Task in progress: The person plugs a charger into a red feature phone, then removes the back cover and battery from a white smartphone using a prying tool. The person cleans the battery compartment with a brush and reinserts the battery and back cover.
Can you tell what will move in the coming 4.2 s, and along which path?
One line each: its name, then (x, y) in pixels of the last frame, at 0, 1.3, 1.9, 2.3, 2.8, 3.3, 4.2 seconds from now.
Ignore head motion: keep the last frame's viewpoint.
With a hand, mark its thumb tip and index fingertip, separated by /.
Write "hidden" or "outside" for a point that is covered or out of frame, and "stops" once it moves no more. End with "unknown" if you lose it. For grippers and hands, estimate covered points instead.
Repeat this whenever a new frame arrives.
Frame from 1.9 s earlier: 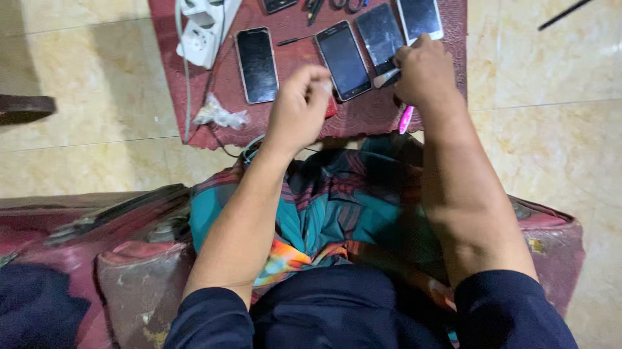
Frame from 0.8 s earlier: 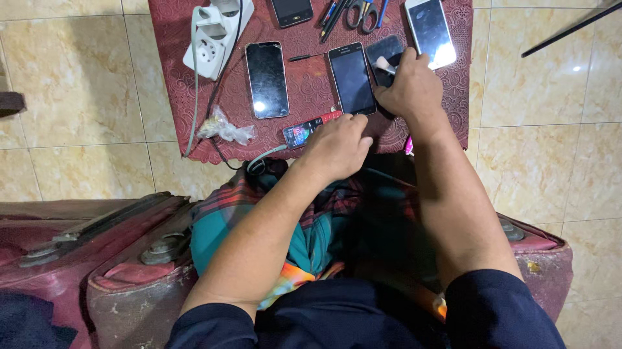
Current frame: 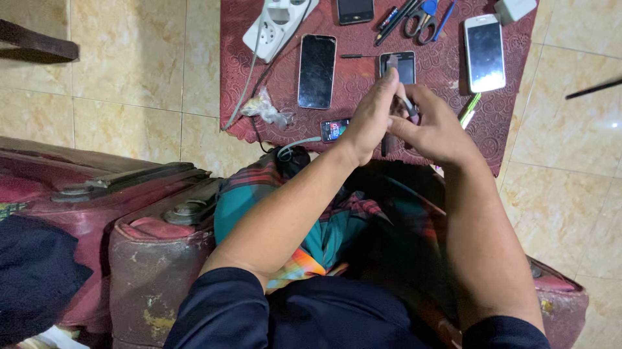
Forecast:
white smartphone: (484, 53) (484, 53) (484, 53) (495, 58) (440, 57) (387, 92) (417, 101)
small pink-handled brush: (408, 106) hidden (516, 86) (486, 78) (465, 86) (472, 85) (427, 112)
black smartphone: (389, 107) (280, 14) outside outside stops
left hand: (386, 74)/(400, 100) (272, 40)/(262, 30) outside outside (414, 71)/(412, 60) (341, 49)/(410, 67) (396, 79)/(421, 99)
right hand: (385, 123)/(394, 99) (398, 105)/(392, 102) (497, 92)/(511, 86) (464, 90)/(507, 69) (436, 100)/(446, 80) (465, 95)/(447, 89) (418, 119)/(427, 109)

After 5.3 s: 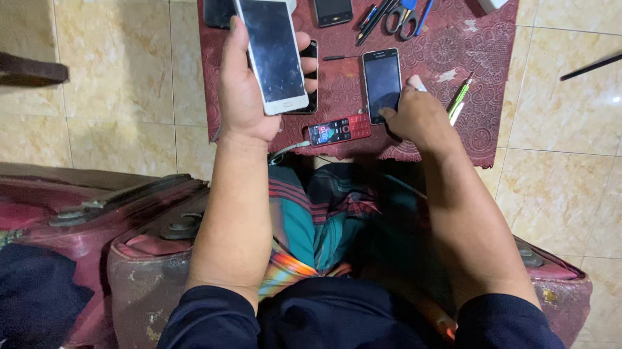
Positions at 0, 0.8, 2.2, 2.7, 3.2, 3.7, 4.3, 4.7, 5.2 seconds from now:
white smartphone: (272, 52) (369, 125) (378, 117) (377, 119) (382, 117) (341, 77) (331, 75) (370, 100) (385, 103)
dark phone back cover: hidden (368, 128) (372, 114) (371, 114) (377, 114) (341, 77) (331, 75) (368, 100) (383, 103)
small pink-handled brush: (418, 85) hidden hidden hidden hidden (455, 78) stops
left hand: (230, 24)/(286, 19) (382, 97)/(381, 136) (380, 133)/(393, 92) (375, 135)/(384, 97) (384, 140)/(390, 94) (305, 50)/(362, 62) (305, 45)/(345, 59) (344, 69)/(384, 92) (393, 144)/(360, 58)
right hand: (383, 110)/(409, 99) (392, 117)/(391, 100) (411, 99)/(402, 56) (413, 95)/(397, 66) (418, 97)/(400, 61) (397, 95)/(387, 71) (345, 131)/(344, 102) (404, 88)/(400, 66) (386, 94)/(391, 93)

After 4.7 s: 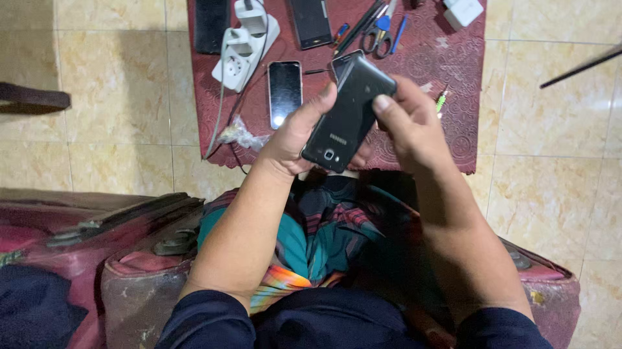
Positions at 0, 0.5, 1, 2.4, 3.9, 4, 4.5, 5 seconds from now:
white smartphone: (349, 113) (364, 115) (358, 114) (350, 110) (371, 96) (393, 84) (443, 65) (372, 105)
dark phone back cover: (349, 113) (365, 115) (360, 114) (351, 110) (316, 96) (312, 89) (380, 119) (388, 145)
left hand: (322, 87)/(362, 105) (377, 153)/(339, 76) (356, 147)/(351, 76) (348, 140)/(335, 70) (328, 107)/(334, 76) (313, 94)/(326, 72) (341, 108)/(352, 97) (347, 84)/(382, 93)
right hand: (381, 101)/(376, 81) (366, 107)/(371, 106) (385, 111)/(368, 101) (375, 112)/(363, 103) (380, 107)/(370, 89) (403, 93)/(394, 73) (453, 73)/(445, 60) (386, 107)/(376, 97)

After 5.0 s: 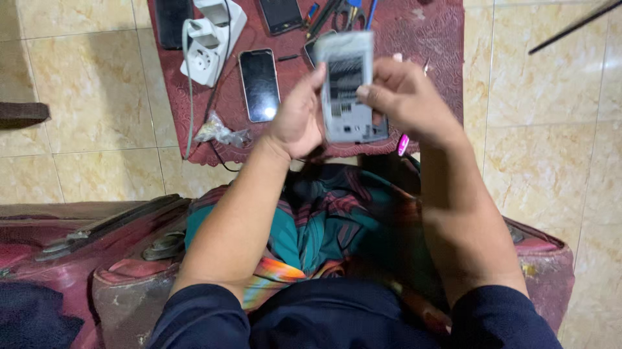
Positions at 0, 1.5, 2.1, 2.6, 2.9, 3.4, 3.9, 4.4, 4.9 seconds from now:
white smartphone: (347, 87) (312, 86) (326, 101) (309, 87) (312, 87) (303, 82) (292, 79) (300, 85) (316, 98)
small pink-handled brush: hidden (329, 82) (353, 65) (341, 126) (320, 113) (333, 93) (346, 99) (327, 102) (349, 70)
left hand: (319, 68)/(357, 74) (283, 65)/(328, 77) (295, 71)/(344, 85) (272, 60)/(326, 74) (276, 60)/(329, 71) (265, 63)/(316, 72) (251, 57)/(309, 62) (260, 63)/(316, 68) (285, 72)/(336, 88)
right hand: (361, 89)/(351, 79) (347, 94)/(336, 79) (378, 67)/(370, 64) (366, 126)/(345, 113) (351, 94)/(341, 94) (345, 107)/(337, 96) (359, 105)/(347, 103) (340, 98)/(337, 96) (360, 77)/(357, 75)

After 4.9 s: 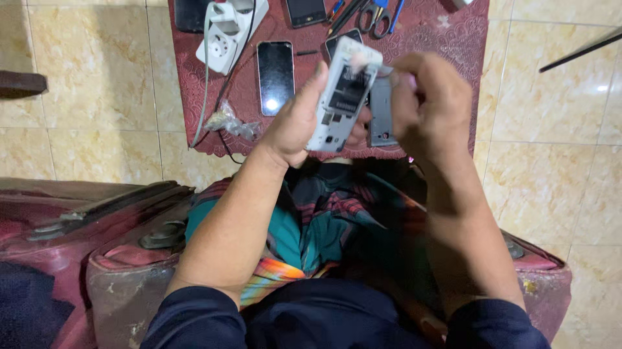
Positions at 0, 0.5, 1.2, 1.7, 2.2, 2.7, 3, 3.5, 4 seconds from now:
white smartphone: (343, 96) (349, 103) (351, 131) (318, 69) (307, 87) (336, 106) (343, 102) (329, 104) (327, 107)
small pink-handled brush: (386, 72) (396, 61) (386, 83) (406, 56) (373, 62) (362, 99) (382, 90) (389, 103) (394, 94)
left hand: (316, 66)/(364, 88) (323, 71)/(368, 93) (346, 93)/(373, 128) (270, 72)/(306, 36) (258, 48)/(333, 47) (304, 68)/(358, 93) (327, 88)/(353, 108) (289, 62)/(352, 76) (299, 62)/(352, 77)
right hand: (394, 79)/(392, 77) (406, 73)/(406, 68) (378, 100)/(389, 97) (380, 66)/(377, 81) (383, 81)/(380, 84) (387, 89)/(384, 74) (410, 91)/(401, 87) (398, 101)/(395, 99) (405, 93)/(405, 91)

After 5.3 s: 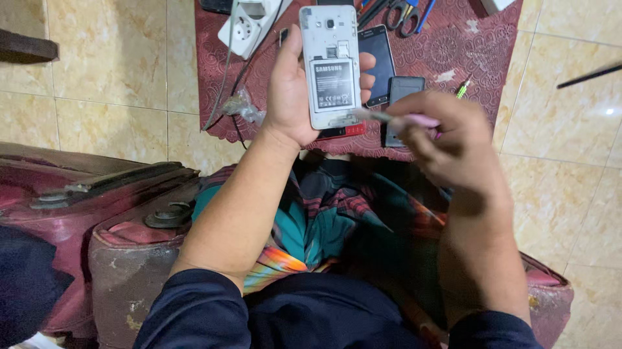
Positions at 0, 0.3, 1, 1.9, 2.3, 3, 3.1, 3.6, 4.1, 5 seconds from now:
white smartphone: (331, 67) (337, 74) (357, 90) (359, 98) (350, 79) (337, 72) (336, 69) (342, 74) (337, 69) (342, 76)
small pink-handled brush: (393, 118) (354, 126) (374, 127) (401, 102) (365, 132) (425, 74) (424, 75) (399, 85) (402, 86) (410, 87)
left hand: (288, 31)/(352, 39) (302, 35)/(358, 51) (342, 68)/(370, 81) (339, 60)/(386, 80) (322, 45)/(372, 58) (304, 32)/(363, 44) (303, 29)/(365, 45) (310, 34)/(371, 48) (307, 31)/(363, 42) (327, 47)/(359, 59)
right hand: (396, 123)/(387, 115) (367, 132)/(359, 119) (388, 119)/(382, 116) (406, 109)/(389, 97) (379, 135)/(363, 123) (437, 69)/(434, 67) (437, 71)/(435, 69) (414, 84)/(411, 83) (395, 86)/(395, 81) (350, 124)/(344, 110)

